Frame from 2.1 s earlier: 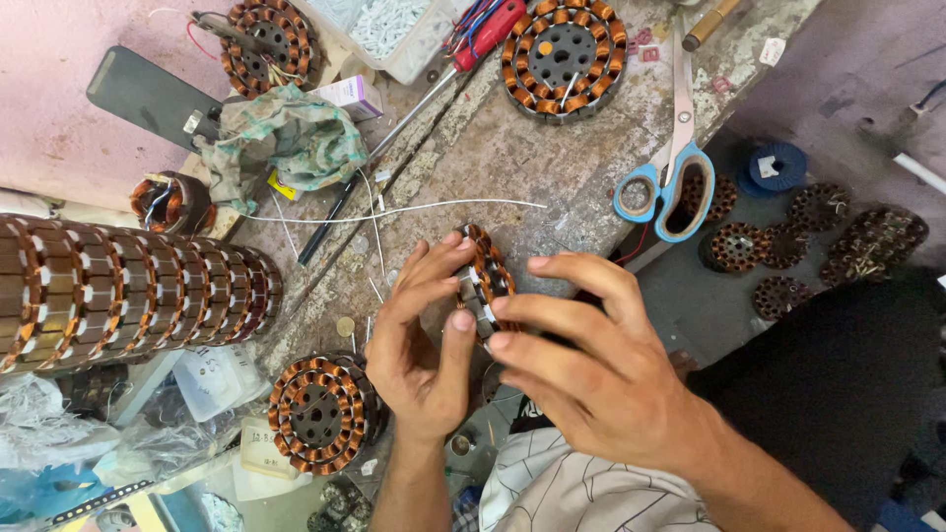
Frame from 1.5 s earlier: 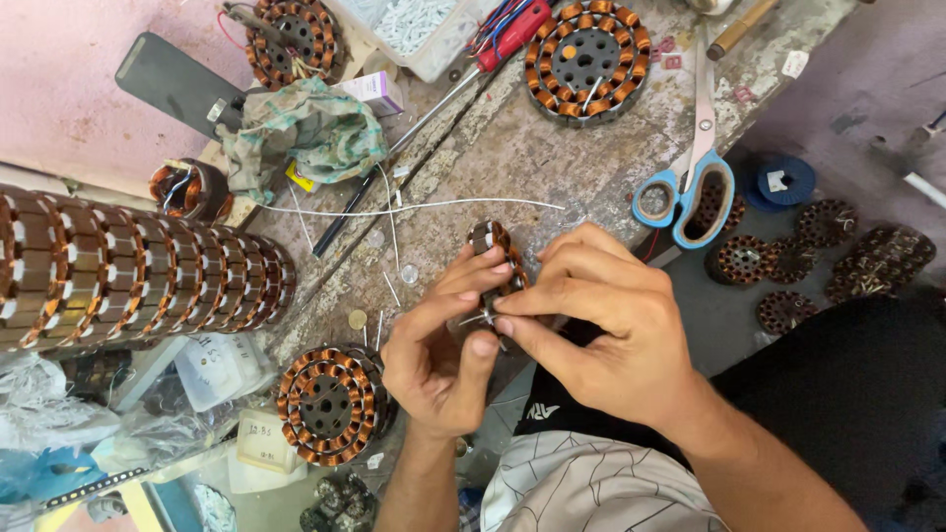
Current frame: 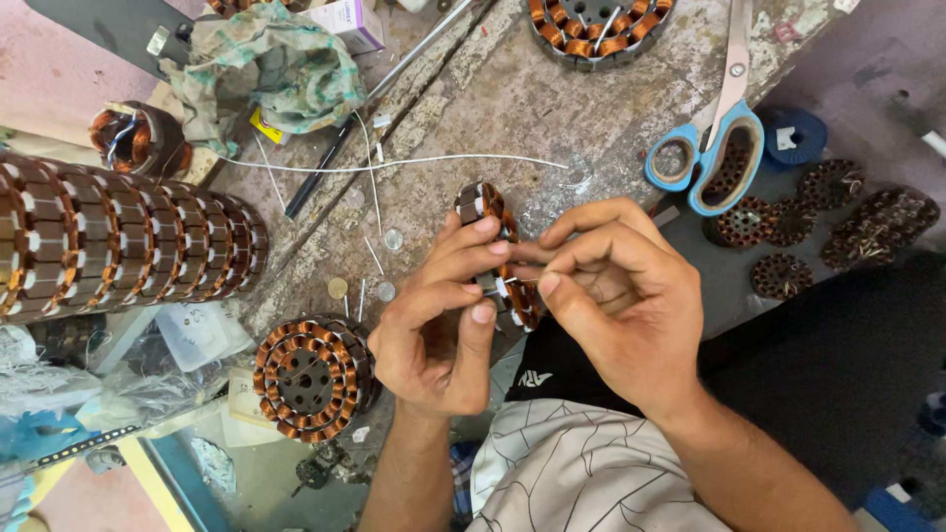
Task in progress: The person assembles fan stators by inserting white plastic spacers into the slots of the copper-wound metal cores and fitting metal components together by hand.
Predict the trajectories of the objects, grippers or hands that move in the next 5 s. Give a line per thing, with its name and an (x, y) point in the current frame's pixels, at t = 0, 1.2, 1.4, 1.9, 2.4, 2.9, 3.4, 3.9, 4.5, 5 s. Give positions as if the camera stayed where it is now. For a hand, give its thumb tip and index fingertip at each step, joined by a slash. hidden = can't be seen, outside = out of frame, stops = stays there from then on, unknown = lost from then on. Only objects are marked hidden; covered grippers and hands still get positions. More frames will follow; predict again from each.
right hand: (548, 274)/(551, 269) (540, 281)/(541, 274) (525, 293)/(524, 269) (547, 336)/(590, 254) (573, 347)/(612, 278) (599, 284)/(608, 266) (569, 276)/(571, 261) (575, 298)/(621, 242) (599, 286)/(610, 265) (600, 343)/(590, 334)

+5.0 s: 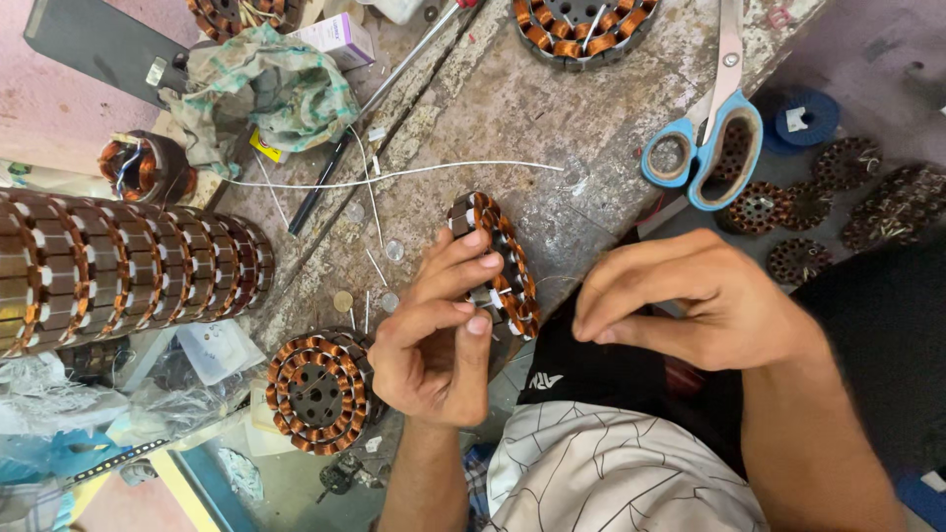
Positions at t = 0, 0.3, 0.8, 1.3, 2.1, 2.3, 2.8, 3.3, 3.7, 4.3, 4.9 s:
copper-wound fan stator: (497, 265) (496, 266) (493, 272) (485, 264) (495, 258) (495, 255) (494, 255) (491, 260) (486, 266) (486, 279) (479, 284)
left hand: (475, 303)/(461, 301) (477, 305)/(462, 303) (496, 325)/(460, 305) (520, 312)/(496, 298) (485, 295)/(488, 287) (486, 296)/(487, 286) (486, 294)/(489, 286) (488, 299)/(485, 287) (488, 307)/(467, 293) (505, 316)/(450, 288) (453, 329)/(430, 306)
right hand: (602, 340)/(590, 332) (608, 296)/(583, 275) (562, 282)/(536, 271) (530, 318)/(522, 300) (563, 281)/(574, 283) (560, 285)/(566, 283) (556, 288)/(566, 285) (534, 312)/(528, 247) (526, 291)/(528, 276) (545, 299)/(525, 282) (523, 309)/(471, 290)

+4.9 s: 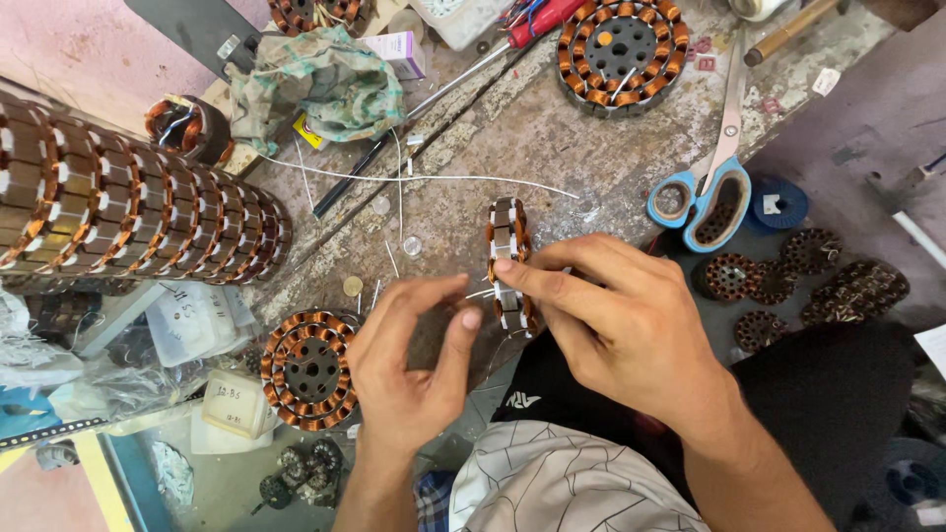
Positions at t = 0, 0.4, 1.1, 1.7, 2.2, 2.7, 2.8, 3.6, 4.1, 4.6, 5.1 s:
copper-wound fan stator: (510, 266) (512, 265) (513, 271) (529, 273) (539, 272) (529, 273) (530, 272) (520, 261) (436, 258) (449, 278) (433, 290)
left hand: (473, 308)/(458, 282) (421, 285)/(419, 274) (468, 298)/(465, 285) (482, 299)/(477, 285) (491, 293)/(489, 284) (474, 294)/(474, 288) (477, 290)/(476, 287) (521, 310)/(508, 247) (454, 296)/(433, 254) (479, 293)/(453, 254) (461, 298)/(435, 263)
right hand: (542, 298)/(504, 267) (556, 301)/(504, 266) (549, 302)/(502, 274) (555, 305)/(527, 278) (569, 305)/(544, 279) (559, 317)/(529, 283) (563, 306)/(533, 280) (587, 170)/(581, 151) (370, 76)/(356, 47) (356, 324)/(344, 322) (349, 286)/(331, 284)

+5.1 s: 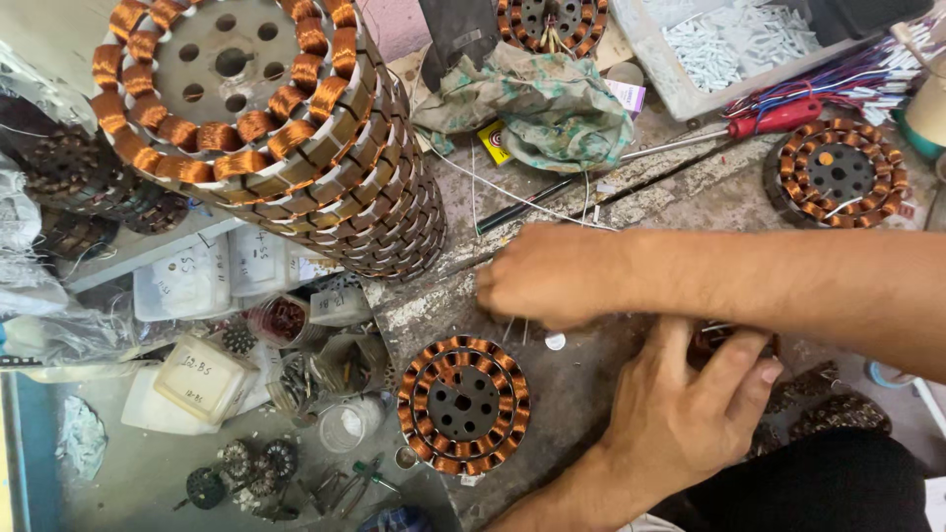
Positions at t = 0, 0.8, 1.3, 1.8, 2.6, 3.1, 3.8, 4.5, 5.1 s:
copper-wound fan stator: (732, 355) (777, 331) (775, 329) (781, 311) (796, 328) (794, 323) (798, 328) (781, 328) (804, 334)
thin white plastic sleeve: hidden hidden hidden outside (815, 373) (826, 368) (817, 369) (798, 366) (819, 362)
short white plastic sleeve: (508, 330) (613, 276) stops
left hand: (773, 373)/(760, 332) (819, 404)/(825, 339) (821, 395)/(809, 337) (831, 374)/(826, 316) (811, 376)/(785, 310) (813, 371)/(779, 306) (802, 370)/(780, 341) (790, 373)/(773, 344) (818, 388)/(801, 357)
right hand: (540, 308)/(512, 298) outside outside outside (833, 389)/(866, 383) (845, 384)/(878, 381) (839, 382)/(856, 355) (812, 382)/(829, 358) (832, 391)/(853, 368)

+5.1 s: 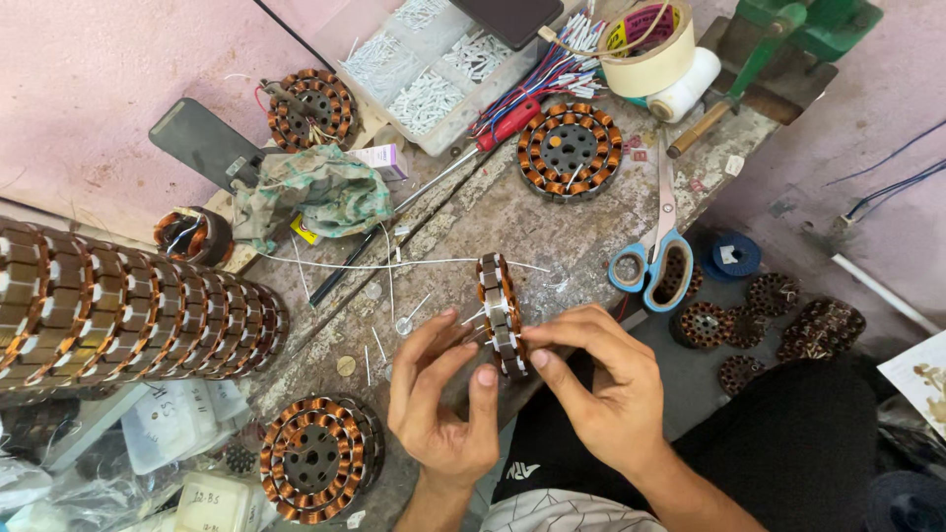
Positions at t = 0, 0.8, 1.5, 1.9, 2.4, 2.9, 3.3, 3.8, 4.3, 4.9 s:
left hand: (488, 363)/(472, 342) (507, 388)/(499, 379) (500, 390)/(477, 368) (506, 375)/(483, 362) (486, 360)/(472, 343) (484, 357)/(475, 337) (486, 356)/(477, 337) (486, 354)/(479, 337) (485, 352)/(478, 339) (440, 353)/(419, 334)
right hand: (534, 356)/(531, 333) (531, 396)/(527, 373) (538, 386)/(539, 370) (564, 350)/(567, 337) (570, 340)/(582, 329) (567, 344)/(577, 331) (567, 346)/(578, 333) (536, 351)/(538, 323) (551, 345)/(554, 327) (557, 346)/(495, 318)

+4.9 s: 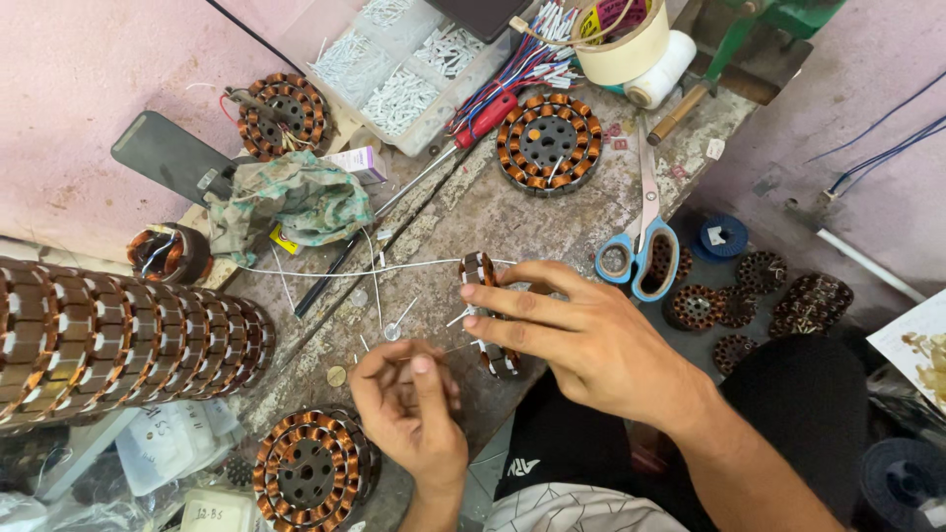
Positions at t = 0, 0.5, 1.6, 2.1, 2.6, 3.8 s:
copper-wound fan stator: (489, 312) (490, 319) (528, 338) (485, 316) stops
left hand: (425, 360)/(403, 342) (470, 360)/(420, 329) (548, 401)/(457, 297) (490, 370)/(467, 312) (493, 353)/(460, 323) (496, 344)/(494, 328)
right hand: (540, 345)/(475, 321) (549, 368)/(480, 340) (559, 380)/(587, 295) (518, 392)/(515, 310) (536, 374)/(500, 356) (529, 354)/(499, 343)

